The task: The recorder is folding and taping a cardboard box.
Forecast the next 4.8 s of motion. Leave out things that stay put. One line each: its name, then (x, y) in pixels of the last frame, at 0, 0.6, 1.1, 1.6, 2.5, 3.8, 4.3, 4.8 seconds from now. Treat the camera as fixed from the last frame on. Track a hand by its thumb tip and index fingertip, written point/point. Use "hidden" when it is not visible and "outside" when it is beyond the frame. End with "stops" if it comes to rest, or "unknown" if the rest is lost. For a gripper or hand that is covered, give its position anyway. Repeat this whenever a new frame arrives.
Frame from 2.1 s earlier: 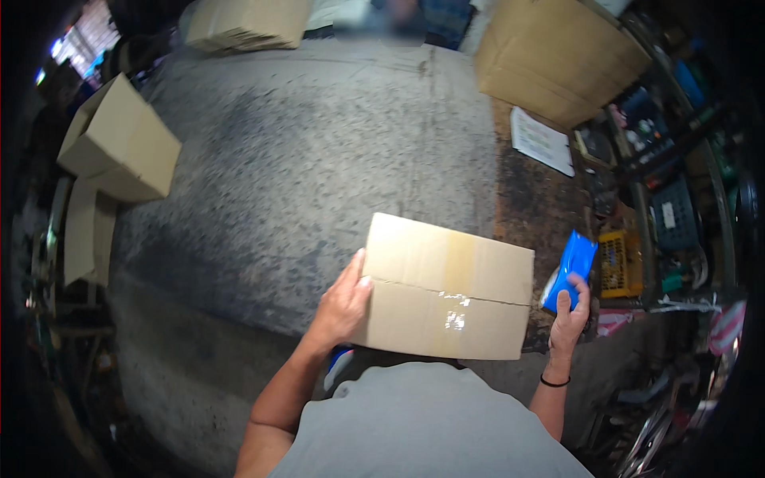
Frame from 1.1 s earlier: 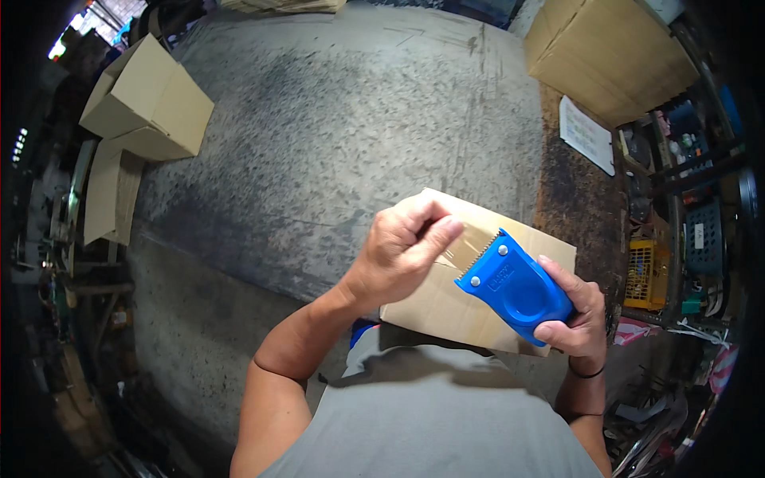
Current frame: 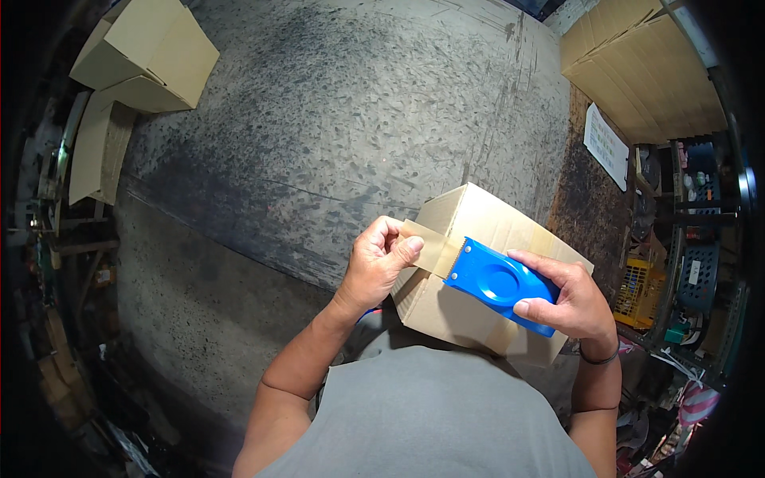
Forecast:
left hand: (419, 239)/(414, 237) (419, 242)/(416, 241) (432, 252)/(427, 231) (444, 210)/(417, 172) (426, 263)/(425, 262) (448, 237)/(449, 236) (442, 245)/(442, 244) (435, 245)/(435, 245)
right hand: (519, 308)/(514, 259) (515, 307)/(510, 258) (521, 308)/(514, 257) (525, 307)/(517, 257) (531, 307)/(524, 255) (536, 306)/(529, 255) stops

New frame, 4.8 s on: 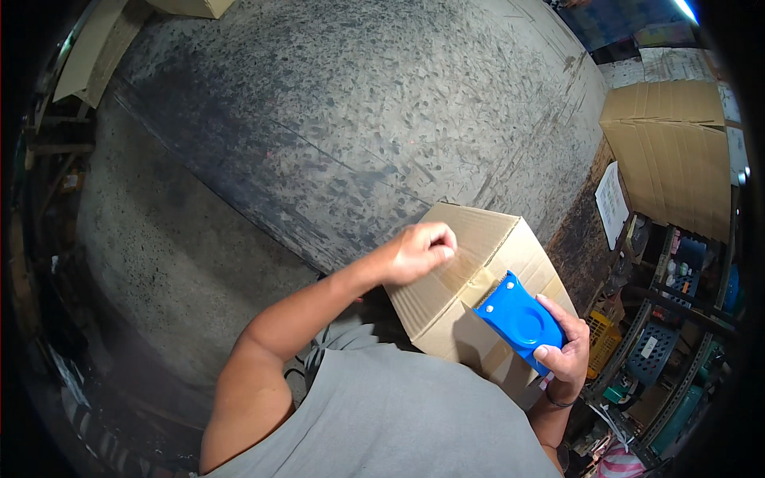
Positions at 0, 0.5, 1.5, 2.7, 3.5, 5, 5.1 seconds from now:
taped cardboard box: (484, 294) (484, 294) (508, 316) (484, 294) (471, 296) (497, 303) (497, 303)
blue tape dispenser: (521, 321) (522, 320) (520, 317) (541, 352) (553, 377) (544, 361) (545, 360)
left hand: (448, 254)/(446, 253) (425, 266)/(424, 267) (442, 297)/(443, 264) (411, 277)/(409, 250) (410, 279)/(415, 249) (474, 261)/(471, 267) (483, 292)/(486, 290)
right hand: (538, 348)/(541, 294) (538, 353)/(541, 298) (532, 336)/(526, 284) (547, 368)/(547, 320) (557, 397)/(563, 361) (552, 379)/(554, 345) (553, 378)/(554, 343)

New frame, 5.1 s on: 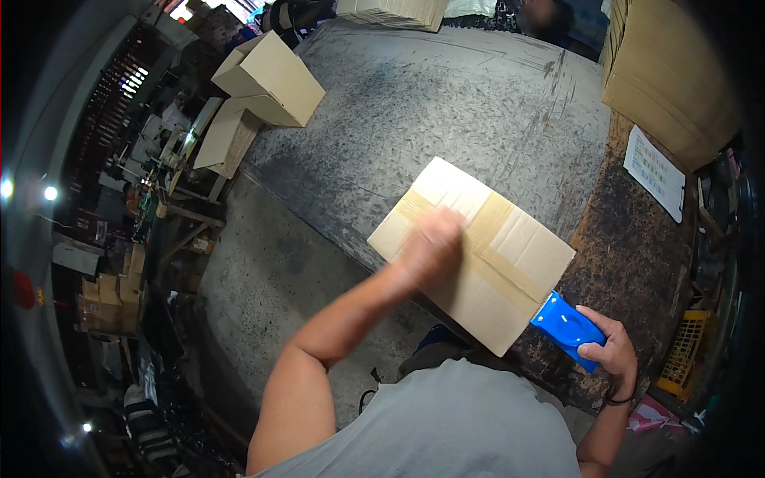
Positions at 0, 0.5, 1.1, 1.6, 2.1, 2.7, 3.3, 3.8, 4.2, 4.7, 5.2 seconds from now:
blue tape dispenser: (569, 329) (572, 330) (557, 321) (556, 322) (551, 319) stops
left hand: (449, 236)/(451, 233) (499, 287)/(507, 280) (506, 272)/(502, 264) (501, 272)/(501, 271) (451, 261)/(449, 263) (485, 269)/(484, 266) (424, 220)/(421, 220) (416, 203)/(414, 203) (498, 266)/(495, 266) (511, 265)/(506, 264) (493, 319)/(514, 285)
right hand: (583, 351)/(581, 309) (584, 350)/(583, 310) (567, 342)/(562, 300) (563, 342)/(555, 297) (559, 341)/(554, 297) (563, 341)/(558, 300) (562, 339)/(557, 297) (563, 340)/(558, 298) (558, 339)/(553, 296) stops

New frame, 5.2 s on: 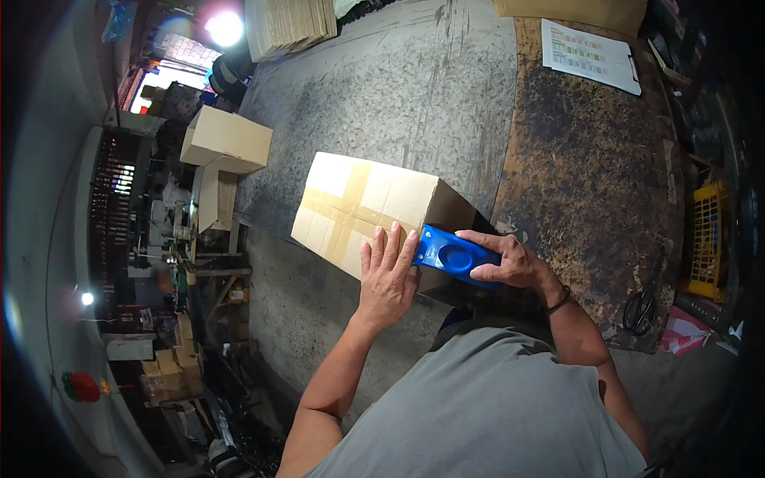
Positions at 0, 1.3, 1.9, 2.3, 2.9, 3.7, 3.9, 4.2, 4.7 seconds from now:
blue tape dispenser: (457, 256) (526, 234) (593, 238) stops
left hand: (411, 272)/(412, 234) (412, 268)/(429, 233) (398, 234)/(397, 200) (394, 233)/(391, 198) unknown
right hand: (476, 278)/(461, 234) (524, 255)/(537, 219) (538, 233)/(565, 209) (430, 208)/(455, 185) (438, 228)/(439, 229) (426, 253)/(423, 250) (436, 230)/(433, 226) (437, 222)/(436, 219) (417, 245)/(416, 244)

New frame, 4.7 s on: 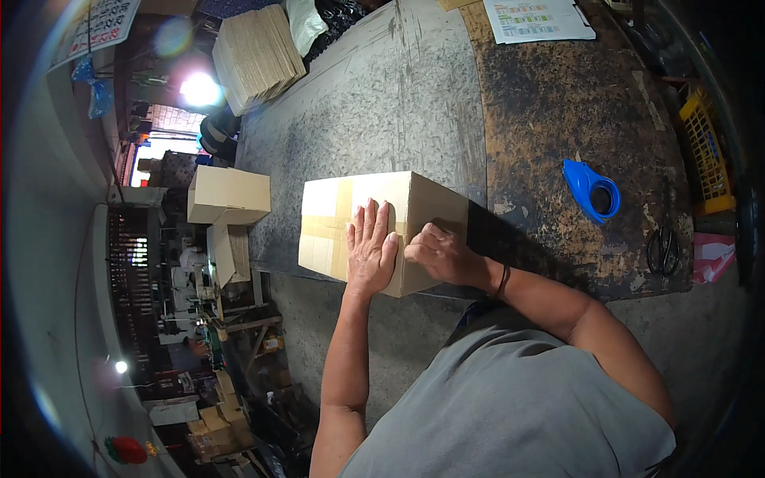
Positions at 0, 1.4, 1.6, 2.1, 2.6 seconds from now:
right hand: (417, 243)/(416, 242) (437, 242)/(434, 240) (442, 231)/(439, 227) (661, 64)/(606, 17) unknown

